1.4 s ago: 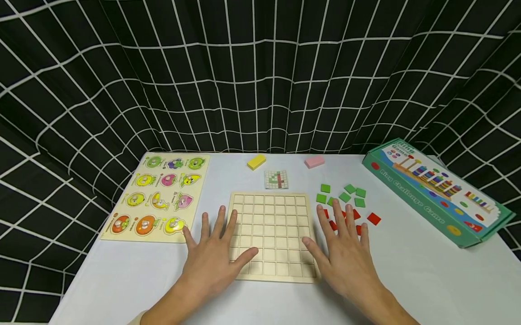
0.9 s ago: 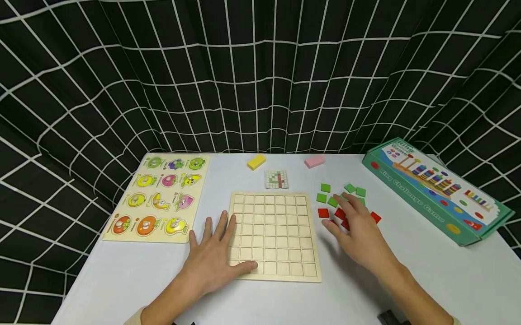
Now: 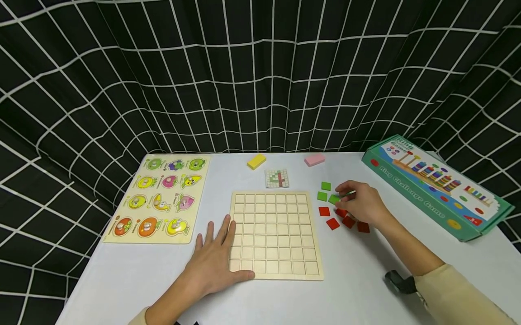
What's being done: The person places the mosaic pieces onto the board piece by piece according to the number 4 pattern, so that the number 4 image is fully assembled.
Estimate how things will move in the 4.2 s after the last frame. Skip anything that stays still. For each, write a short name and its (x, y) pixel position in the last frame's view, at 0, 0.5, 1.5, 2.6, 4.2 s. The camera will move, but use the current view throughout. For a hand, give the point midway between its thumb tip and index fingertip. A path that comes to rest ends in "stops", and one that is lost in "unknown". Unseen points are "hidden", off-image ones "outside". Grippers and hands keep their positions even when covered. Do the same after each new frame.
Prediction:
green square mosaic tile: hidden hidden (346, 192) (341, 194) (316, 194)
right hand: (341, 197) (339, 199) (349, 193) (346, 196) (321, 194)

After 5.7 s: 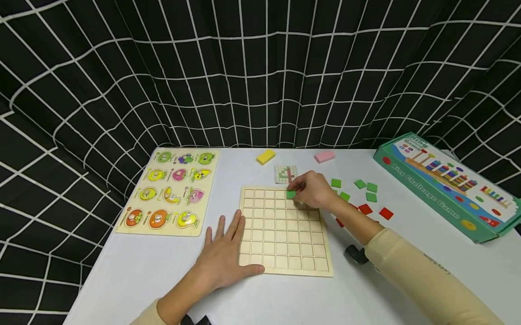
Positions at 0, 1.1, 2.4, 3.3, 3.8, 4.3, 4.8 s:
green square mosaic tile: (372, 187) (372, 187) (372, 187) (373, 185) (369, 183) (346, 185) (320, 193)
right hand: (297, 195) (301, 192) (377, 181) (377, 185) (373, 183) (350, 185) (326, 194)

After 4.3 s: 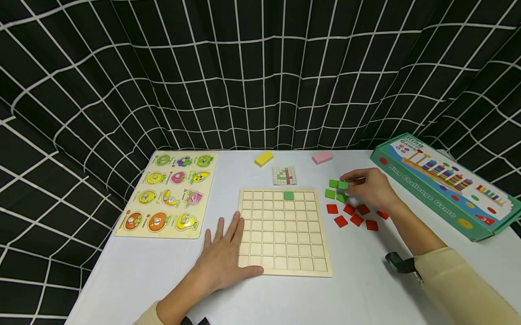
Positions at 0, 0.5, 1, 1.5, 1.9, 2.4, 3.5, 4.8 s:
green square mosaic tile: (343, 185) (317, 194) (298, 197) (284, 202) (279, 204) stops
right hand: (347, 185) (323, 194) (304, 199) (290, 203) (286, 205) (286, 206) (319, 186) (339, 182)

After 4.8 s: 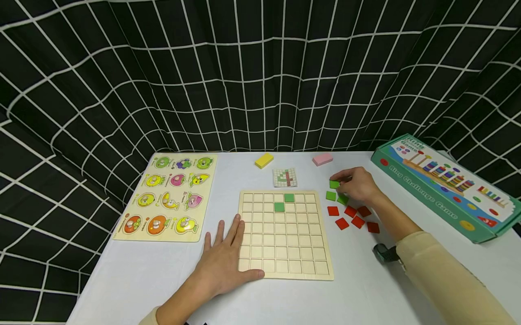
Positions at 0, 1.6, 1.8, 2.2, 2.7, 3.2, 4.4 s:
light green square mosaic tile: (335, 184) (302, 200) (295, 203) (283, 209) (272, 215) stops
right hand: (339, 184) (307, 201) (301, 204) (290, 211) (278, 217) (274, 218) (285, 208)

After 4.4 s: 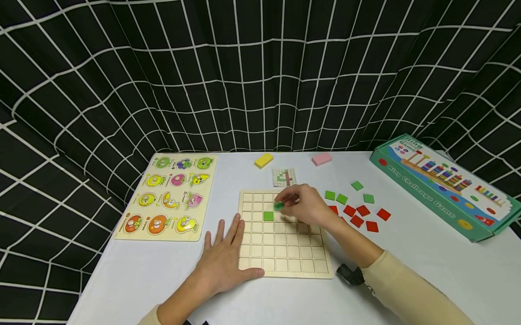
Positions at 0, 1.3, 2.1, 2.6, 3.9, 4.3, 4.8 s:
light green square mosaic tile: (330, 195) (330, 194) (326, 194) (314, 197) (268, 221) (260, 224) (257, 226)
right hand: (284, 207) (334, 194) (330, 194) (319, 197) (275, 223) (267, 227) (264, 229)

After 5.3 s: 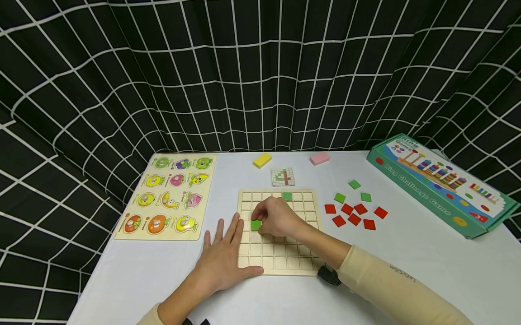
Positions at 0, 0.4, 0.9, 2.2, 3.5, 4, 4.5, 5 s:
green square mosaic tile: (354, 184) (354, 184) (354, 184) (354, 184) (347, 184) (325, 191) (295, 210) (271, 227)
right hand: (263, 229) (266, 223) (297, 201) (358, 178) (352, 183) (331, 192) (301, 212) (278, 230)

